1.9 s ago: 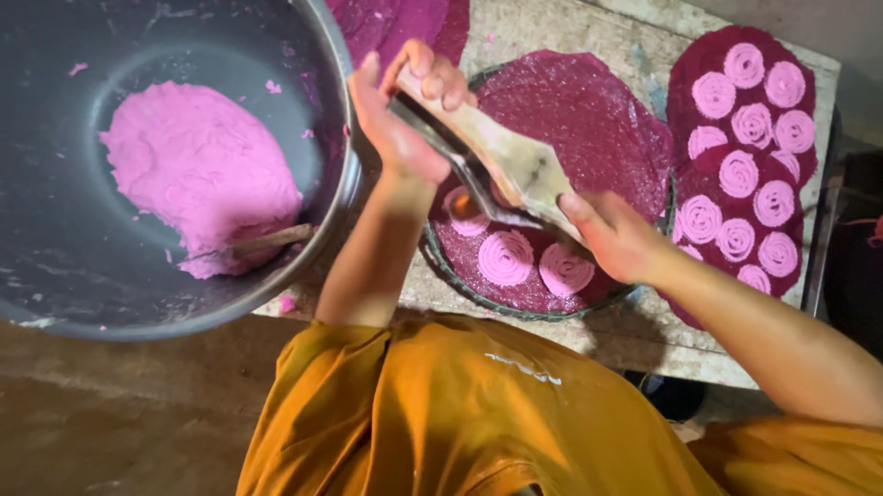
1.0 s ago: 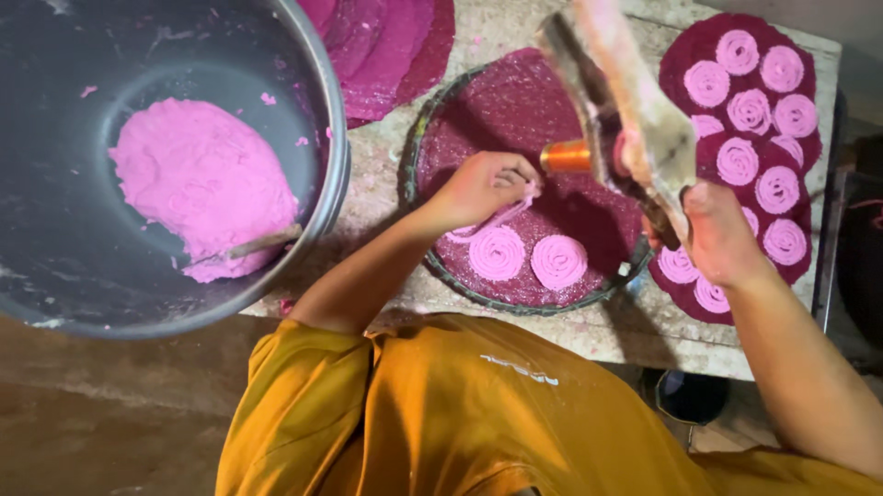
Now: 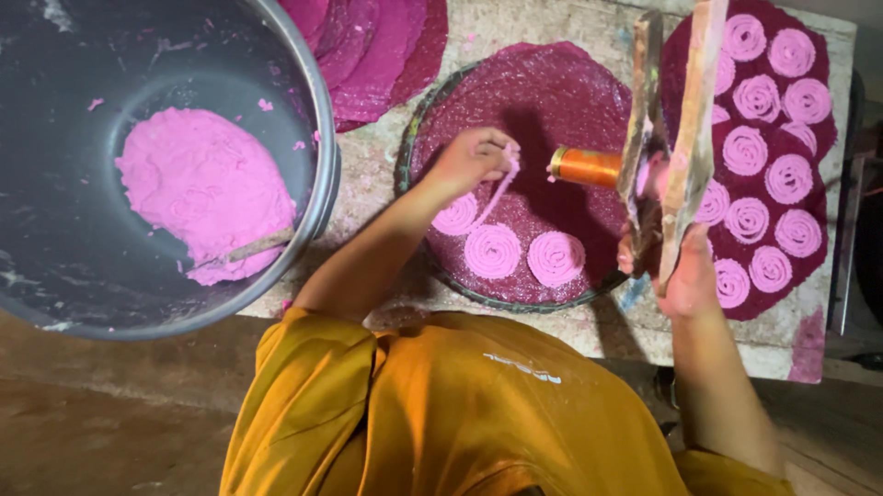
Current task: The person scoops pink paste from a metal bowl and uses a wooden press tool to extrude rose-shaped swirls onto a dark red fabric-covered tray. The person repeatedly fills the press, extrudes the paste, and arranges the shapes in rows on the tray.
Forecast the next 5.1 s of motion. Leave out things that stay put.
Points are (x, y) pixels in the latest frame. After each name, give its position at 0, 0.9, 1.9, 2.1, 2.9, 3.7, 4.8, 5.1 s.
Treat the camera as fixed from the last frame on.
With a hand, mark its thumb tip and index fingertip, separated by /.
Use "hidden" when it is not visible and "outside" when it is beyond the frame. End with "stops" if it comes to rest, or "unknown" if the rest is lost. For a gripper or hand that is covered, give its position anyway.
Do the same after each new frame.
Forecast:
wooden dough press with copper nozzle: (657, 168) (632, 186) (641, 194) (642, 192) (647, 197) (580, 155) (467, 121) (465, 87)
left hand: (507, 159)/(513, 148) (427, 177)/(428, 156) (436, 191)/(438, 154) (434, 189)/(436, 147) (418, 199)/(435, 159) (280, 134)/(261, 111) (331, 36)/(374, 63) outside/(373, 25)
right hand: (711, 227)/(634, 219) (672, 240)/(603, 237) (676, 251)/(610, 239) (675, 252)/(610, 240) (681, 253)/(614, 239) (636, 202)/(579, 215) (524, 134)/(539, 148) (524, 111)/(537, 115)

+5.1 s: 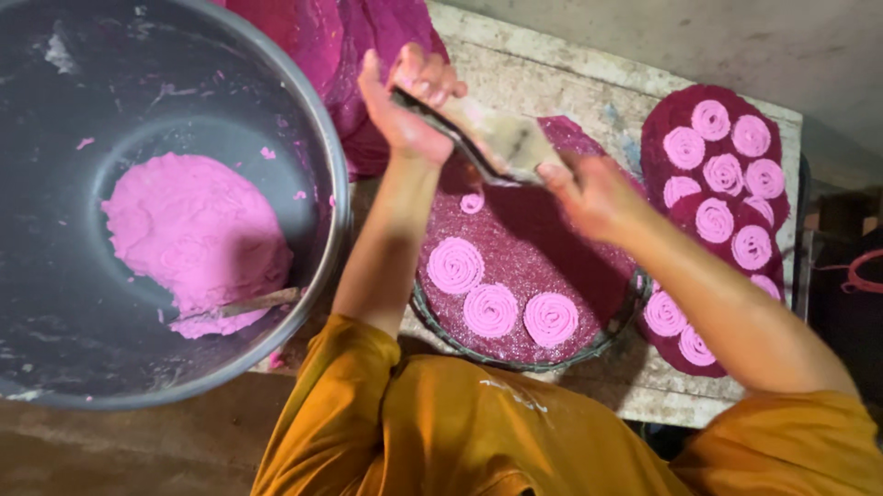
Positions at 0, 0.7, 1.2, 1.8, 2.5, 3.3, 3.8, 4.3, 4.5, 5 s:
wooden dough press with copper nozzle: (491, 143) (514, 158) (494, 150) (578, 187) (628, 141) (664, 215) (702, 238) (550, 215) (297, 358) outside
left hand: (369, 56)/(409, 86) (395, 65)/(427, 90) (382, 51)/(413, 80) (482, 141)/(503, 120) (530, 162)/(533, 143) (495, 165)/(501, 142) (360, 153)/(370, 127) (329, 255)/(306, 179) (374, 356)/(382, 294) (118, 495)/(158, 448)
right hand: (547, 168)/(551, 169) (569, 175)/(573, 199) (554, 170)/(553, 179) (642, 216)/(638, 248) (657, 182)/(640, 211) (674, 273)/(628, 272) (709, 298)/(653, 293) (597, 304)/(573, 273) (449, 407)/(469, 323) outside

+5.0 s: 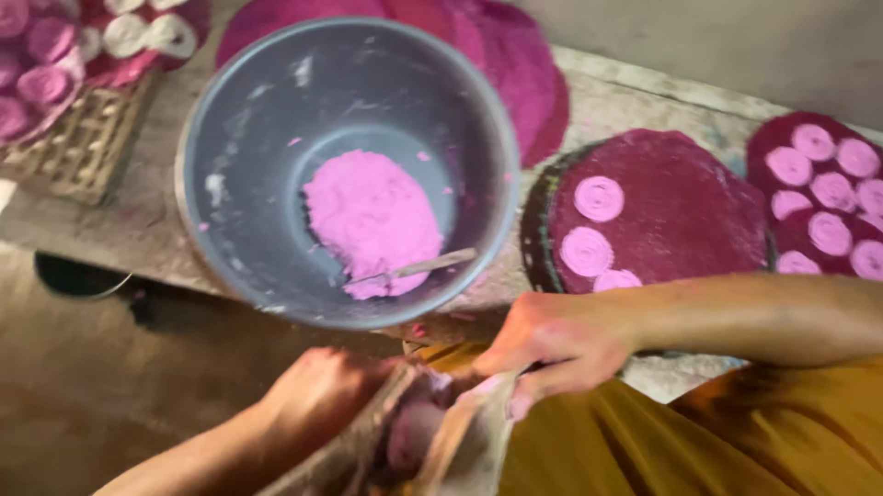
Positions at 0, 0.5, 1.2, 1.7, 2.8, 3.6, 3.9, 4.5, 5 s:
wooden dough press with copper nozzle: (421, 434) (318, 257) (273, 260) (266, 221) (240, 199) (242, 177) (283, 219) (310, 253) (283, 249)
narrow wooden spatula: (421, 266) (421, 266) (449, 229) (395, 217) (338, 196) (391, 225) (425, 201) (397, 222) (459, 205)
left hand: (385, 404)/(411, 373) (299, 323)/(324, 291) (296, 253)/(235, 207) (310, 251)/(270, 215) (276, 203)/(247, 191) (277, 207)/(224, 174) (309, 236)/(263, 198) (302, 260)/(258, 210) (308, 267)/(232, 209)
right hand: (525, 421)/(516, 390) (408, 170)/(376, 144) (440, 241)/(431, 237) (451, 250)/(397, 215) (409, 243)/(378, 217) (416, 244)/(391, 234) (430, 208)/(463, 222) (391, 262)/(359, 251) (490, 143)/(476, 140)

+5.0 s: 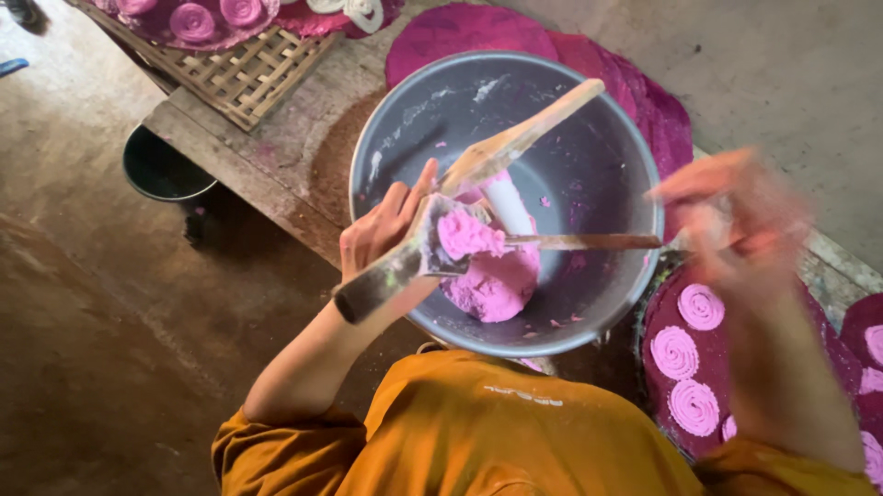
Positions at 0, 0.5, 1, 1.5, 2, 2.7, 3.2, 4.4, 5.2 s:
wooden dough press with copper nozzle: (448, 214) (468, 225) (430, 205) (428, 189) (423, 158) (638, 288) outside (781, 391) (797, 381)
narrow wooden spatula: (573, 241) (547, 279) (519, 251) (512, 244) (502, 213) (474, 290) stops
left hand: (455, 239)/(431, 161) (455, 234)/(458, 168) (449, 248)/(451, 216) (448, 218)/(440, 189) (451, 179)/(423, 126) (569, 327)/(586, 304) (761, 492)/(760, 473) (741, 290)/(750, 301) (756, 264)/(773, 283)
right hand: (689, 202)/(679, 194) (567, 292)/(559, 291) (602, 290)/(585, 263) (579, 283)/(549, 248) (522, 250)/(513, 223) (757, 298)/(690, 216) outside (813, 446)/(776, 475) (838, 439)/(797, 470)

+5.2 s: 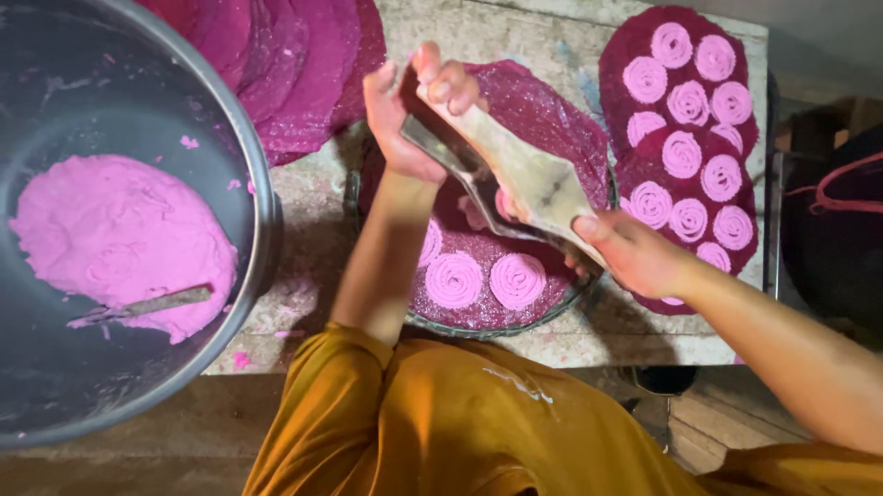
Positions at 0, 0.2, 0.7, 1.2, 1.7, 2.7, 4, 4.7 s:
wooden dough press with copper nozzle: (517, 186) (551, 178) (561, 178) (565, 189) (592, 214) (675, 264) (683, 251) (559, 205)
left hand: (392, 67)/(423, 84) (413, 63)/(448, 76) (425, 53)/(463, 67) (441, 59)/(479, 78) (512, 223)/(527, 191) (517, 170)/(523, 149) (303, 225)/(286, 179) (444, 152)/(464, 109)
right hand: (585, 218)/(574, 259) (613, 212)/(602, 254) (624, 206)/(608, 250) (624, 228)/(606, 267) (674, 268)/(619, 272) (676, 333)/(630, 294) (688, 321)/(642, 279) (621, 254)/(564, 262)

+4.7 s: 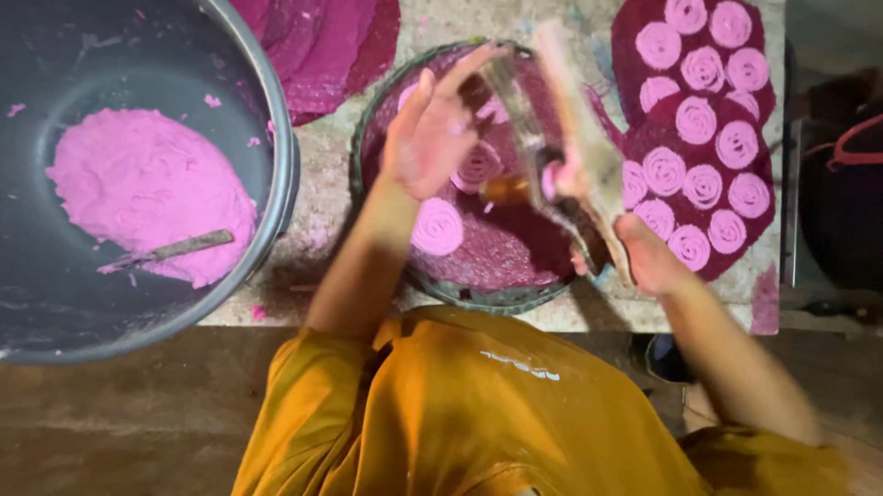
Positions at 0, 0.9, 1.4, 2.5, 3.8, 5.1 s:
wooden dough press with copper nozzle: (568, 168) (497, 189) (507, 190) (553, 151) (557, 121) (647, 217)
round tray covered with dark red fabric: (483, 174) (488, 154) stops
left hand: (449, 101)/(472, 63) (389, 108)/(424, 127) (394, 97)/(434, 117) (452, 61)/(503, 69) (470, 176)/(464, 146) (449, 261)/(470, 243)
right hand: (631, 215)/(573, 230) (562, 222)/(562, 246) (574, 224)/(574, 252) (608, 195)/(597, 212) (603, 177)/(579, 183) (665, 286)/(611, 258)

